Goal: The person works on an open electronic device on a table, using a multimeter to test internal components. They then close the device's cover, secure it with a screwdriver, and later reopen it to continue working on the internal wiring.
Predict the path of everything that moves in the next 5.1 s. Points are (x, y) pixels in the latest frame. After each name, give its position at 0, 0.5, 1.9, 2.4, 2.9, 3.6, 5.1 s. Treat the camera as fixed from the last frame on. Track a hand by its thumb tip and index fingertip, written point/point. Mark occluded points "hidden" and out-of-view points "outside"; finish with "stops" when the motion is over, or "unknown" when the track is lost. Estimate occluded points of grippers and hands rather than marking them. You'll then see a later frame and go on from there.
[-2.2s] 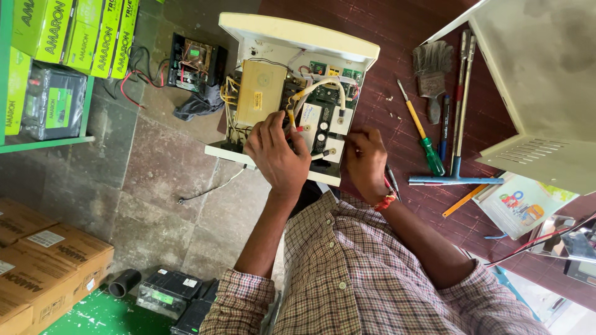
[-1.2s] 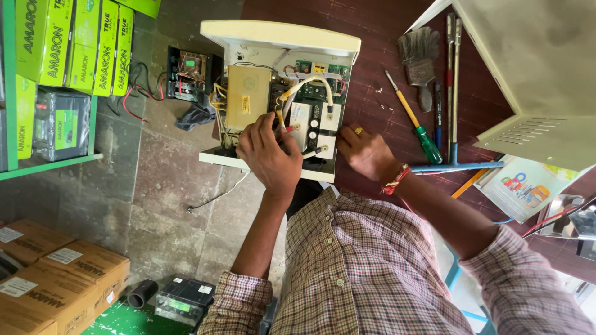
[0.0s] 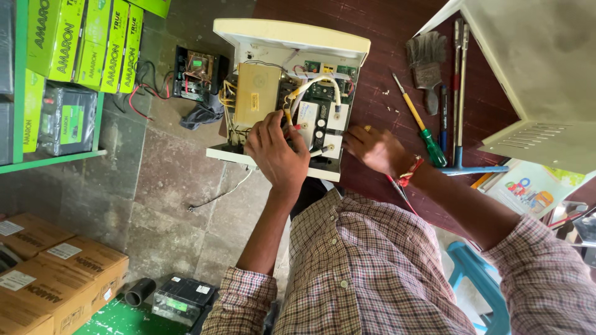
open cream inverter unit: (286, 100) (286, 100) (286, 100) (278, 101) (288, 87) stops
left hand: (289, 127)/(278, 113) (290, 128)/(279, 113) (294, 197)/(299, 197) (278, 193)/(276, 190) (247, 183)/(241, 181) (236, 174)/(226, 176) (234, 173)/(232, 176)
right hand: (348, 146)/(348, 132) (352, 144)/(351, 137) (322, 159)/(323, 151) (283, 182)/(278, 177) (293, 176)/(290, 171) (292, 180)/(289, 173) (288, 181)/(285, 176)

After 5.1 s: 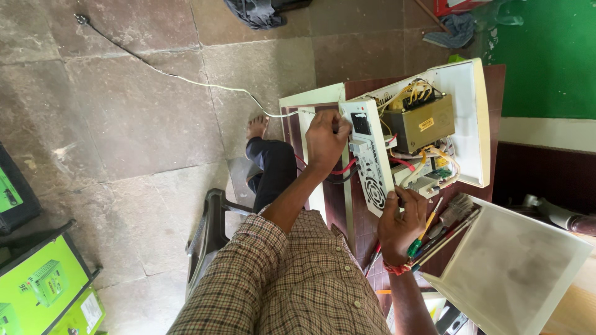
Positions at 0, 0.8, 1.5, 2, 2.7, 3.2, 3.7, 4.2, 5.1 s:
open cream inverter unit: (416, 136) (416, 137) (414, 136) (414, 135) (427, 135) (456, 132) (487, 125) (524, 127) (524, 127)
left hand: (343, 120)/(338, 118) (329, 124)/(323, 119) (337, 115)/(333, 110) (328, 117)/(326, 116) (306, 118)/(309, 112) (356, 111)/(343, 98) (375, 110)/(362, 104) (391, 107)/(396, 60) (411, 127)/(424, 101)
right hand: (394, 193)/(397, 188) (392, 194)/(395, 190) (389, 195)/(392, 190) (388, 195)/(391, 191) (389, 194)/(393, 189) (388, 190)/(393, 186) (400, 195)/(405, 193) (417, 215)/(422, 212) (413, 211)/(416, 210)

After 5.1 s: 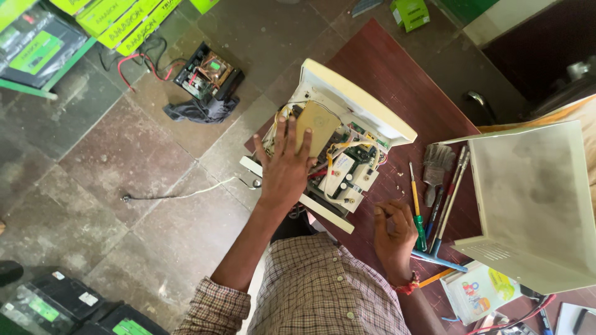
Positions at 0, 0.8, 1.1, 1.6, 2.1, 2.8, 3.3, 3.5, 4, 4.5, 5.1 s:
green-handled screwdriver with yellow shaft: (416, 208) (416, 208) (416, 208) (436, 212) (344, 233) (310, 170) stops
left hand: (316, 156)/(308, 131) (311, 142)/(306, 138) (311, 144)/(307, 139) (328, 174)/(331, 162) (333, 227)/(345, 211) (305, 165)/(293, 146) (312, 163)/(301, 143) (314, 162)/(304, 145) stops
right hand: (378, 208)/(380, 205) (341, 198)/(342, 195) (404, 195)/(402, 197) (431, 216)/(435, 211) (369, 235)/(354, 238) (332, 196)/(334, 180) (328, 196)/(327, 180) (328, 194)/(328, 179) stops

